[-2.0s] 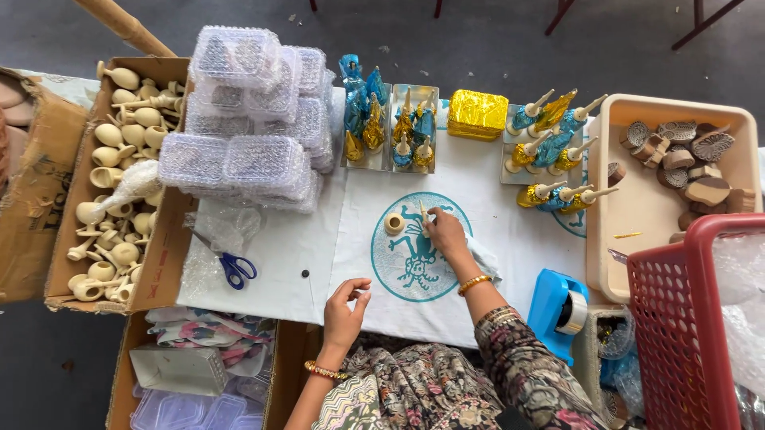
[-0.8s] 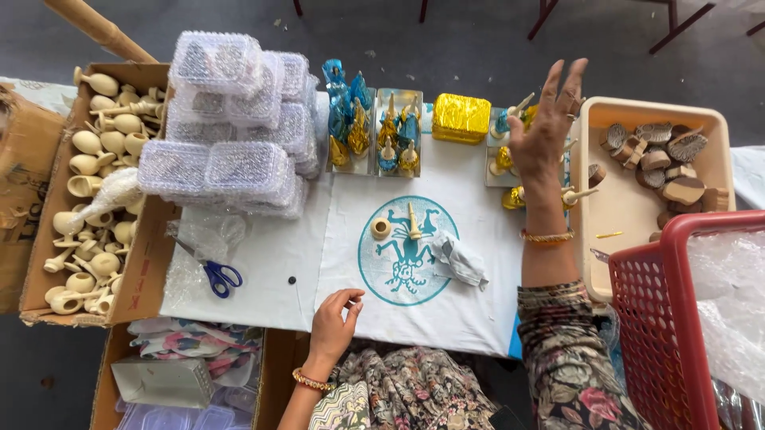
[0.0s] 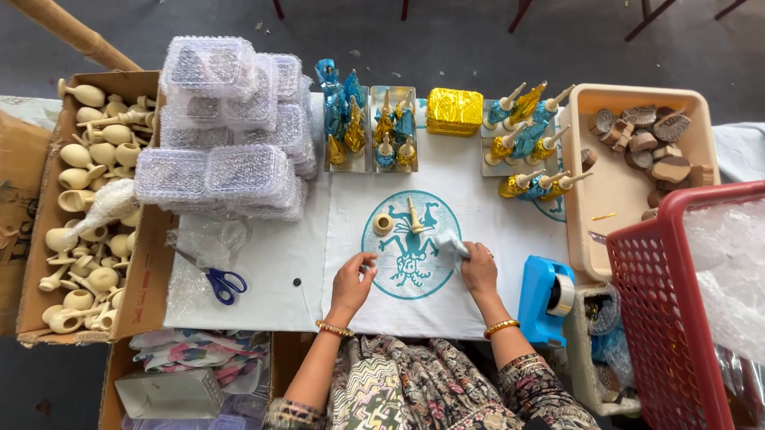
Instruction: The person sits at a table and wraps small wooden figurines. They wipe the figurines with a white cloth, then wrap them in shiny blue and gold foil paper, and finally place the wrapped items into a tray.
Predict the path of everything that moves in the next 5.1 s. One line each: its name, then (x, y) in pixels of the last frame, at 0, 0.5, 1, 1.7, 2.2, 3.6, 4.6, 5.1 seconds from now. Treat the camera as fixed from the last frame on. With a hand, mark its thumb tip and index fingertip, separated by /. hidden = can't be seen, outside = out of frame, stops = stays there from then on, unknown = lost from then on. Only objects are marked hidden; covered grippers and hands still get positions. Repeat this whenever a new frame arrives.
small round wooden pot: (382, 223) (382, 223) (382, 223) (382, 223) (382, 223) (422, 264) (429, 246) (431, 254)
pointed wooden spindle: (414, 216) (412, 218) (422, 230) (439, 252) (404, 253) (455, 255) stops
white wiping cloth: (452, 245) (454, 265) (461, 244) (461, 235) (424, 258) (425, 248) (439, 242) (442, 252)
left hand: (376, 270)/(376, 259) (425, 249)/(427, 226) (451, 257)/(447, 249) (425, 248)/(427, 254) (407, 248)/(407, 250) (414, 270)/(426, 250) (427, 278)/(411, 251) (419, 273)/(416, 245)
right hand: (466, 257)/(461, 241) (469, 275)/(467, 252) (458, 256)/(455, 242) (474, 223)/(459, 222) (426, 266)/(424, 251) (408, 280)/(413, 251) (434, 248)/(427, 235) (444, 242)/(435, 235)

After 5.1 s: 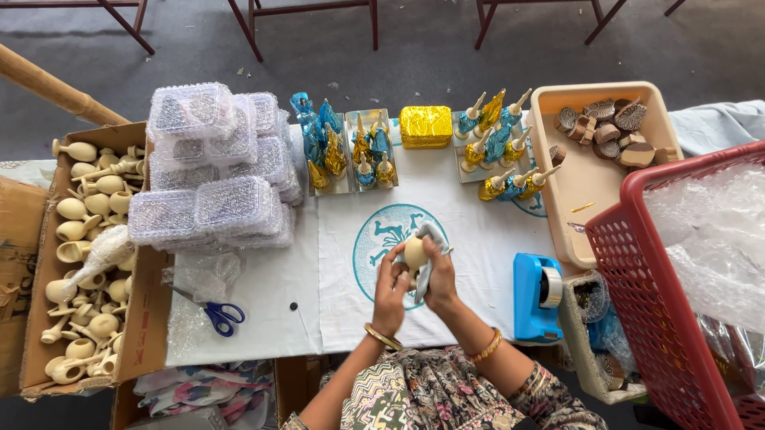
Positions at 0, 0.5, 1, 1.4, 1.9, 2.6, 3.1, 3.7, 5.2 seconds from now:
small round wooden pot: (415, 252) (374, 264) (384, 246) (385, 248) (390, 240) stops
pointed wooden spindle: (445, 251) (433, 252) (426, 244) (408, 242) (415, 227) stops
white wiping cloth: (428, 251) (492, 231) stops
left hand: (406, 272)/(401, 246) (386, 278)/(375, 255) (387, 261)/(383, 240) (377, 266)/(376, 241) (358, 286)/(356, 266) (358, 258)/(361, 249) (345, 259)/(348, 251) (338, 265)/(339, 256) (343, 292)/(328, 265)
right hand: (427, 240)/(418, 235) (458, 242)/(472, 218) (417, 267)/(421, 260) (410, 269)/(403, 253) (468, 269)/(467, 255) (550, 257)/(552, 250) (614, 295)/(606, 281) (578, 242)/(571, 233) (544, 241)/(545, 230)

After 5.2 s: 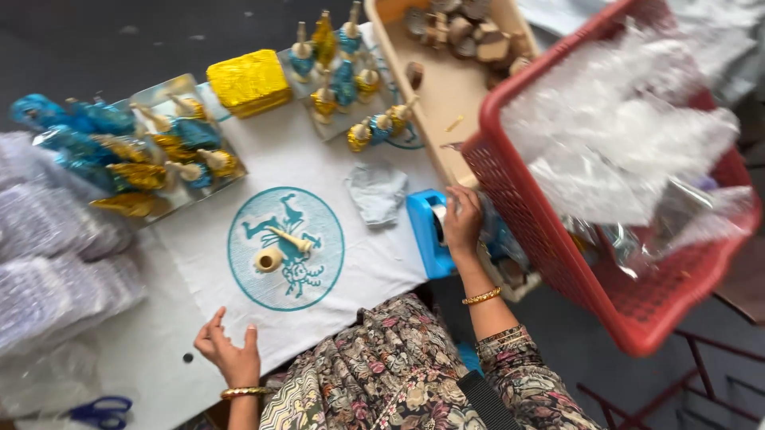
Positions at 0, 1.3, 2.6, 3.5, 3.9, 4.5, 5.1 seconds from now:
left hand: (253, 329)/(223, 310) (315, 313)/(307, 293) (380, 317)/(382, 304) (382, 317)/(385, 304) (384, 319)/(387, 306) (426, 317)/(432, 306) (454, 323)/(462, 312)
right hand: (451, 203)/(449, 192) (481, 249)/(483, 246) (483, 269)/(492, 251) (495, 271)/(502, 261) (509, 267)/(517, 260) (518, 273)/(520, 271) (501, 277)/(503, 275)

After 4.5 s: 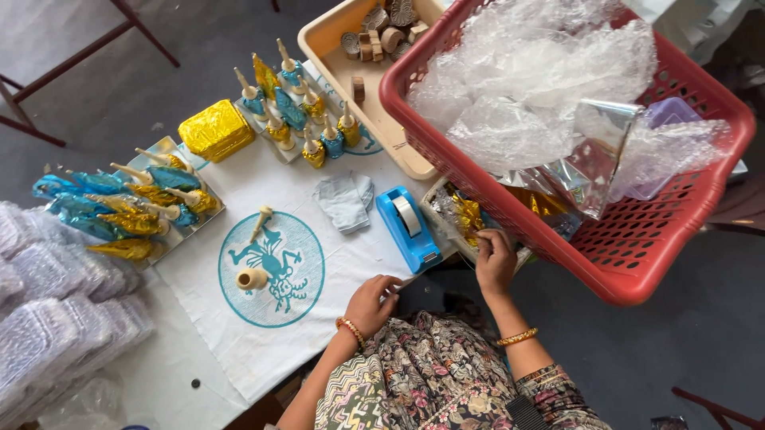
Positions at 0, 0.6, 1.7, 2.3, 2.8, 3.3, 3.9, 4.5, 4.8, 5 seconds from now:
left hand: (393, 296)/(398, 284) (425, 297)/(431, 284) (455, 254)/(464, 243) (456, 251)/(468, 235) (456, 250)/(470, 234) (451, 253)/(467, 235) (447, 253)/(461, 236) (450, 252)/(462, 232) (451, 253)/(465, 223) (452, 254)/(468, 227)
right hand: (481, 235)/(482, 232) (470, 243)/(472, 242) (468, 246)/(471, 221) (485, 224)/(486, 218) (480, 225)/(483, 223) (482, 222)/(486, 221) (469, 217)/(472, 216) (476, 230)/(480, 231) (473, 234)/(479, 228) (481, 234)/(480, 228)

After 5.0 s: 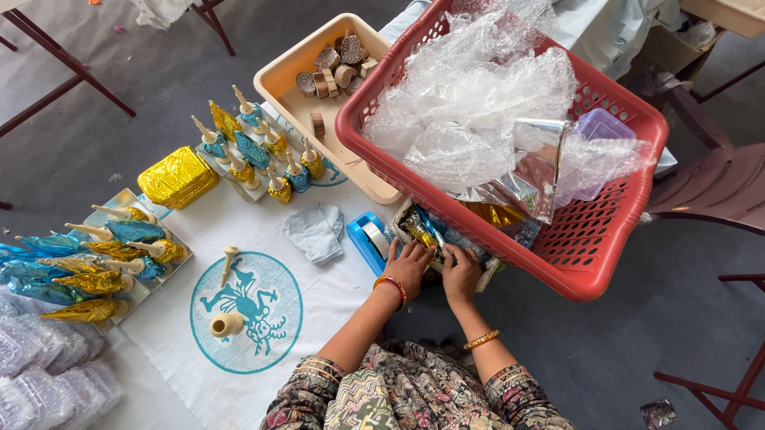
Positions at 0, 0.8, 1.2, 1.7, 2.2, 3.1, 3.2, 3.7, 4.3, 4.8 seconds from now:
small round wooden pot: (226, 324) (226, 324) (226, 324) (226, 324) (226, 324) (226, 324) (226, 324) (213, 313) (266, 333) (278, 328)
blue and silver foil sheet: hidden (428, 226) (402, 259) (325, 298) (269, 301) (280, 335) (273, 342) (275, 344) (286, 328) (296, 344)
left hand: (421, 274)/(433, 245) (421, 245)/(414, 249) (365, 279)/(364, 285) (309, 317)/(314, 322) (229, 368)/(259, 341) (278, 370)/(272, 371) (279, 373)/(273, 375) (271, 377)/(264, 380) (269, 367)/(270, 370) (285, 377)/(293, 376)
right hand: (446, 250)/(445, 245) (438, 248)/(439, 237) (439, 239)/(440, 222) (336, 288)/(337, 247) (295, 324)/(295, 325) (293, 329)/(275, 326) (270, 330)/(252, 322) (205, 335)/(195, 309) (271, 347)/(245, 332) (277, 345)/(268, 322)

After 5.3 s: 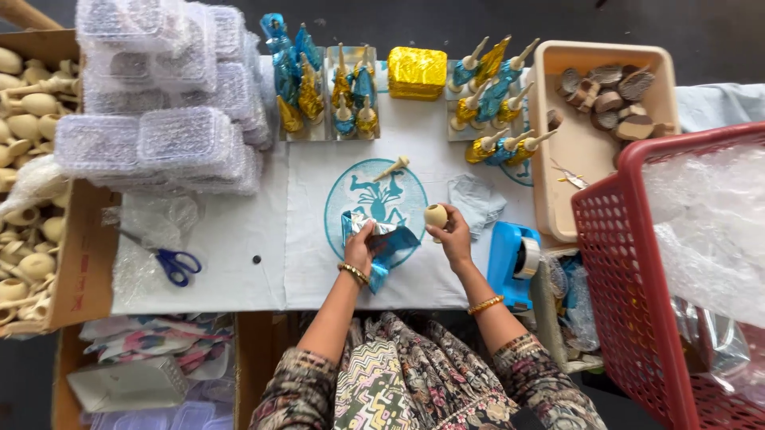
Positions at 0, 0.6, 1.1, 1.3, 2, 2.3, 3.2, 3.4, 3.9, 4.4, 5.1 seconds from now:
small round wooden pot: (436, 216) (389, 230) (391, 216) (388, 235) (386, 240) (388, 243) (399, 245) (396, 243) hidden hidden hidden
blue and silver foil sheet: (380, 245) (371, 227) (374, 229) (374, 226) (372, 225) (380, 228) (389, 224) (388, 225) (384, 230) (383, 228) (377, 229)
left hand: (367, 224)/(372, 227) (339, 242)/(330, 233) (359, 241)/(349, 244) (359, 245)/(340, 241) (386, 280)/(382, 256) (381, 276)/(388, 265) (385, 255)/(392, 243) (385, 252)/(390, 236) (365, 242)/(360, 238) (365, 239)/(360, 235) (312, 216)/(311, 219)
right hand: (425, 229)/(433, 208) (384, 243)/(387, 221) (387, 233)/(388, 204) (387, 250)/(382, 222) (399, 248)/(391, 228) (405, 247)/(395, 230) (416, 259)/(405, 237) (408, 267)/(403, 235) (406, 246)/(405, 243) (393, 252)/(395, 235) (392, 255)/(394, 237)

